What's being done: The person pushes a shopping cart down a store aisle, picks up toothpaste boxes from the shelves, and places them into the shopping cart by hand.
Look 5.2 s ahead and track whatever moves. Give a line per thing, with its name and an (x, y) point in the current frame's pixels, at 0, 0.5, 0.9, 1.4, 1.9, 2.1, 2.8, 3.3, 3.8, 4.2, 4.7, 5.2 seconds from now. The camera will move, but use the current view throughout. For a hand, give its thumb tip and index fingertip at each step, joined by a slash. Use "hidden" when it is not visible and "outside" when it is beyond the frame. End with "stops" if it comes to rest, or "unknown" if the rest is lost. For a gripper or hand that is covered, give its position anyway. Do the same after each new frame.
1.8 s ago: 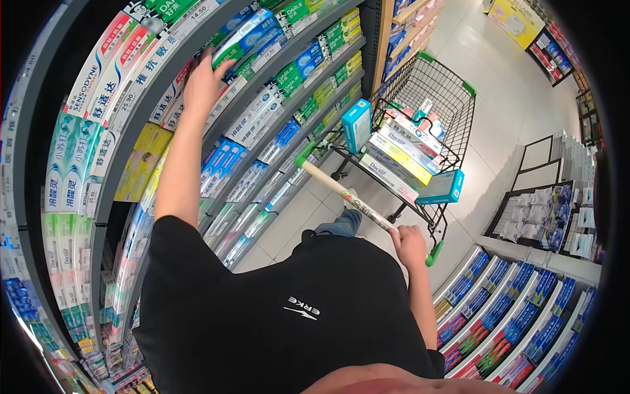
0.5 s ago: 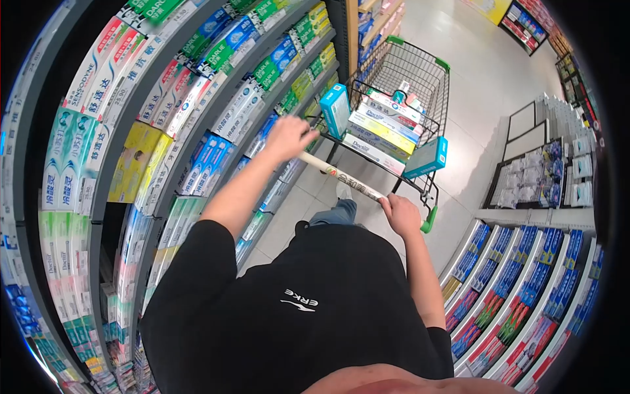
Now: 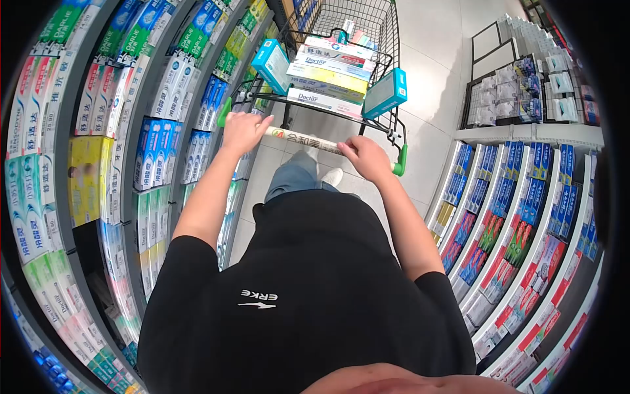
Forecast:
shopping cart: (333, 71) (330, 89) (312, 110) (304, 133) (285, 158) (285, 158) (315, 143) (314, 144) (315, 144) (321, 142) (317, 143) (299, 167)
white and red Sensodyne toothpaste box: (335, 52) (335, 52) (335, 52) (345, 106) (324, 128) (282, 191) (122, 78) (122, 77) (118, 82) (113, 93) (103, 109) (103, 109)
left hand: (271, 121)/(257, 130) (276, 165)/(260, 162) (278, 195)/(262, 186) (271, 222)/(266, 211) (247, 224)/(238, 204) (228, 231)/(212, 215) (107, 117)/(97, 120) (112, 116)/(96, 106) (112, 114)/(95, 106) (108, 125)/(96, 116) (250, 211)/(245, 196) (259, 235)/(246, 235)
right hand: (340, 146)/(350, 151) (350, 97)/(359, 70) (344, 118)/(351, 95) (351, 142)/(353, 120) (327, 162)/(333, 151) (276, 223)/(275, 204) (322, 222)/(329, 224) (321, 223)/(328, 228) (320, 225)/(327, 229) (322, 223)/(328, 229) (320, 223)/(327, 231) (321, 214)/(326, 206)

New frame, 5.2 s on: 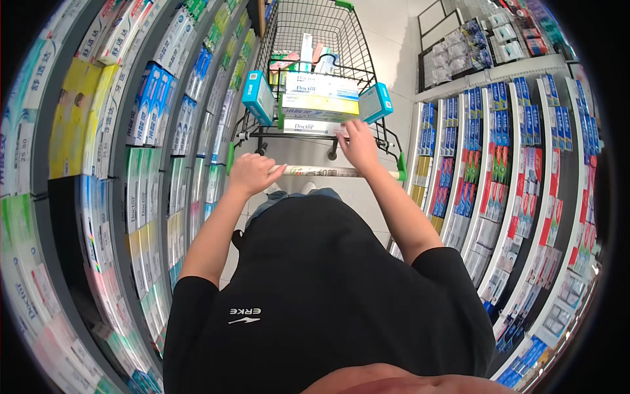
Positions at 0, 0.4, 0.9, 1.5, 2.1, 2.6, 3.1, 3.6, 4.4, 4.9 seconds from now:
shopping cart: (317, 91) (314, 102) (319, 111) (319, 111) (307, 106) (299, 107) (290, 117) (303, 135) (318, 194) (316, 224)
yellow toothpaste box: (320, 104) (320, 104) (312, 132) (257, 182) (81, 111) (83, 105) (90, 107) (84, 126) stops
white and blue Doctor toothpaste box: (321, 92) (321, 92) (321, 92) (321, 92) (321, 92) (321, 92) (321, 92) (321, 92) (321, 92) (321, 176)
left hand: (283, 167)/(266, 172) (274, 186)/(256, 190) (282, 189)/(267, 173) (239, 214)/(216, 193) (92, 145)/(70, 138) (93, 134)/(73, 122) (92, 130)/(76, 121) (238, 176)/(225, 160) (261, 234)/(249, 238) (268, 259)/(259, 265)
right hand: (340, 137)/(345, 127) (334, 137)/(333, 110) (340, 145)/(342, 125) (329, 185)/(334, 146) (318, 189)/(321, 184) (312, 187)/(321, 187) (300, 191)/(312, 195) (296, 204)/(309, 208) (321, 225)/(329, 213) (340, 214)/(349, 199)

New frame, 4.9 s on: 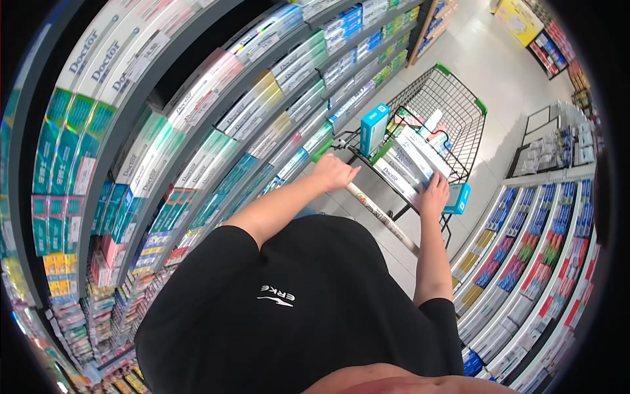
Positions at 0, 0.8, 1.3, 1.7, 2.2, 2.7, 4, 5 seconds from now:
shopping cart: (418, 150) (404, 153) (411, 160) (408, 162) (406, 160) (401, 161) (397, 204) (379, 238)
white and blue Doctor toothpaste box: (417, 159) (361, 204) (277, 8) (281, 16) (280, 16) (273, 24) stops
white and pink Doctor toothpaste box: (427, 151) (427, 151) (427, 151) (427, 151) (427, 151) (427, 151) (427, 151) (375, 247)
left hand: (357, 170)/(340, 179) (318, 201)/(324, 175) (254, 27)/(239, 15) (262, 33)/(240, 11) (259, 35)/(241, 12) (250, 51)/(232, 21) (319, 232)/(311, 221) (315, 269)/(315, 241)
right hand: (423, 186)/(438, 171) (364, 227)/(389, 200) (367, 235)/(371, 237) (367, 233)/(372, 236) (368, 231)/(372, 237) (368, 230)/(372, 238) (390, 239)/(410, 229) (384, 267)/(399, 261)

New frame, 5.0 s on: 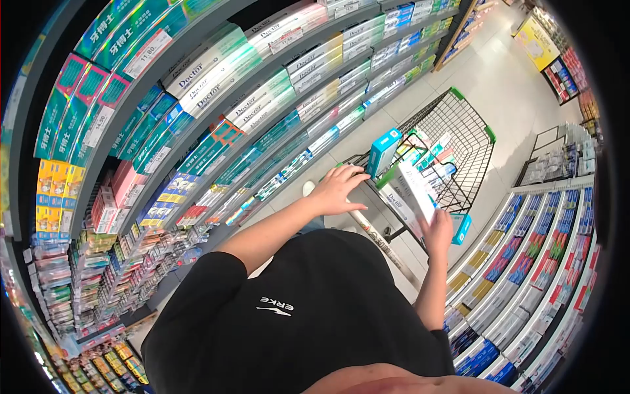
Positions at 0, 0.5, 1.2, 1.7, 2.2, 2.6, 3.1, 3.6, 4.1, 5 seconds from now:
shopping cart: (425, 177) (425, 177) (423, 179) (422, 179) (422, 178) (424, 186) (430, 195) (420, 199) (405, 196) (332, 183)
white and pink Doctor toothpaste box: (418, 192) (375, 173) (296, 15) (297, 13) (287, 19) (287, 19) (287, 19) (287, 19) hidden hidden
white and green Doctor toothpaste box: (414, 202) (414, 202) (414, 202) (414, 202) (414, 202) (414, 202) (414, 202) (414, 202) (395, 206) (270, 214)
left hand: (365, 207)/(368, 177) (343, 182)/(348, 152) (286, 30)/(264, 13) (287, 30)/(264, 13) (220, 50)/(211, 32) (222, 51)/(214, 32) (362, 214)/(353, 211) (353, 220)/(341, 219) (335, 226)/(322, 226) (236, 212)/(245, 194)
right hand: (421, 219)/(434, 215) (409, 229)/(443, 206) (381, 250)/(387, 247) (381, 250)/(387, 248) (382, 249)/(389, 248) (382, 250)/(388, 248) (398, 238)/(404, 234) (414, 231)/(424, 220) (409, 228)/(418, 214) (291, 247)/(323, 211)

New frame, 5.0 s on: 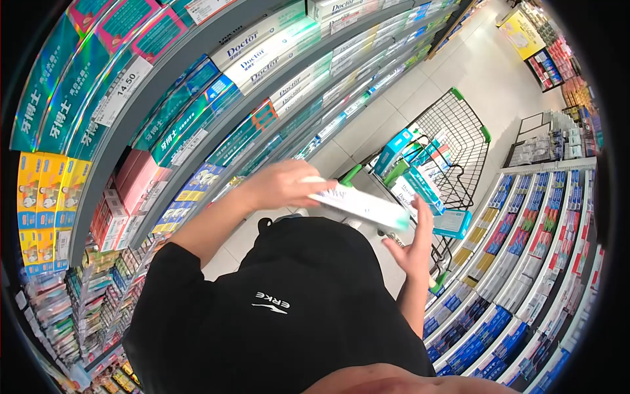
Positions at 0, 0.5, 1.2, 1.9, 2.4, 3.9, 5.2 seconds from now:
shopping cart: (423, 172) (421, 178) (427, 183) (414, 203) (396, 231) (349, 256) (349, 256)
white and green Doctor toothpaste box: (358, 204) (273, 38) stops
teal and blue toothpaste box: (424, 190) (424, 190) (424, 190) (424, 190) (424, 190) (343, 273) (172, 118)
left hand: (314, 205)/(335, 185) (245, 57)/(239, 35) (354, 180)/(359, 162) (362, 213)/(341, 207) (330, 238)/(306, 236) (285, 302)/(282, 278) (157, 145)/(140, 128)
right hand: (381, 235)/(417, 198) (378, 232)/(388, 224) (405, 273)/(428, 263) (383, 289)/(407, 273) (365, 304)/(379, 296) (345, 322)/(357, 318) (304, 363)/(316, 354)

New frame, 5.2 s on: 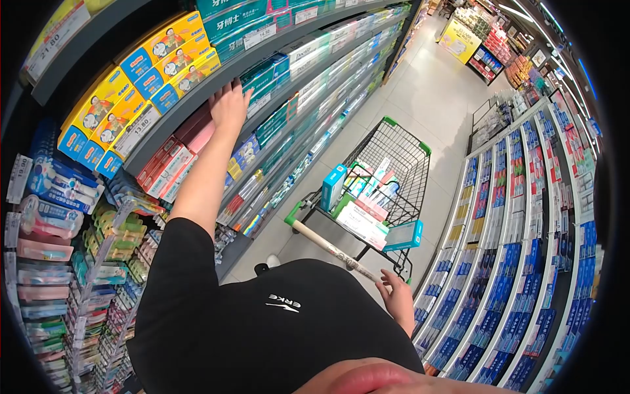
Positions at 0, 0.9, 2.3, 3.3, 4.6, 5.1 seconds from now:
teal and blue toothpaste box: (261, 77) (254, 89) (254, 89) (266, 75) (345, 245) (366, 213)
left hand: (250, 89)/(238, 77) (252, 224)/(245, 227) (222, 286)/(226, 287) (253, 98)/(248, 75) (322, 246)/(334, 238) (321, 250)/(306, 233)
right hand: (376, 285)/(383, 271) (385, 278)/(396, 277) (367, 251)/(368, 254) (350, 262)/(358, 271) (355, 267)/(365, 247) (377, 232)/(383, 223)

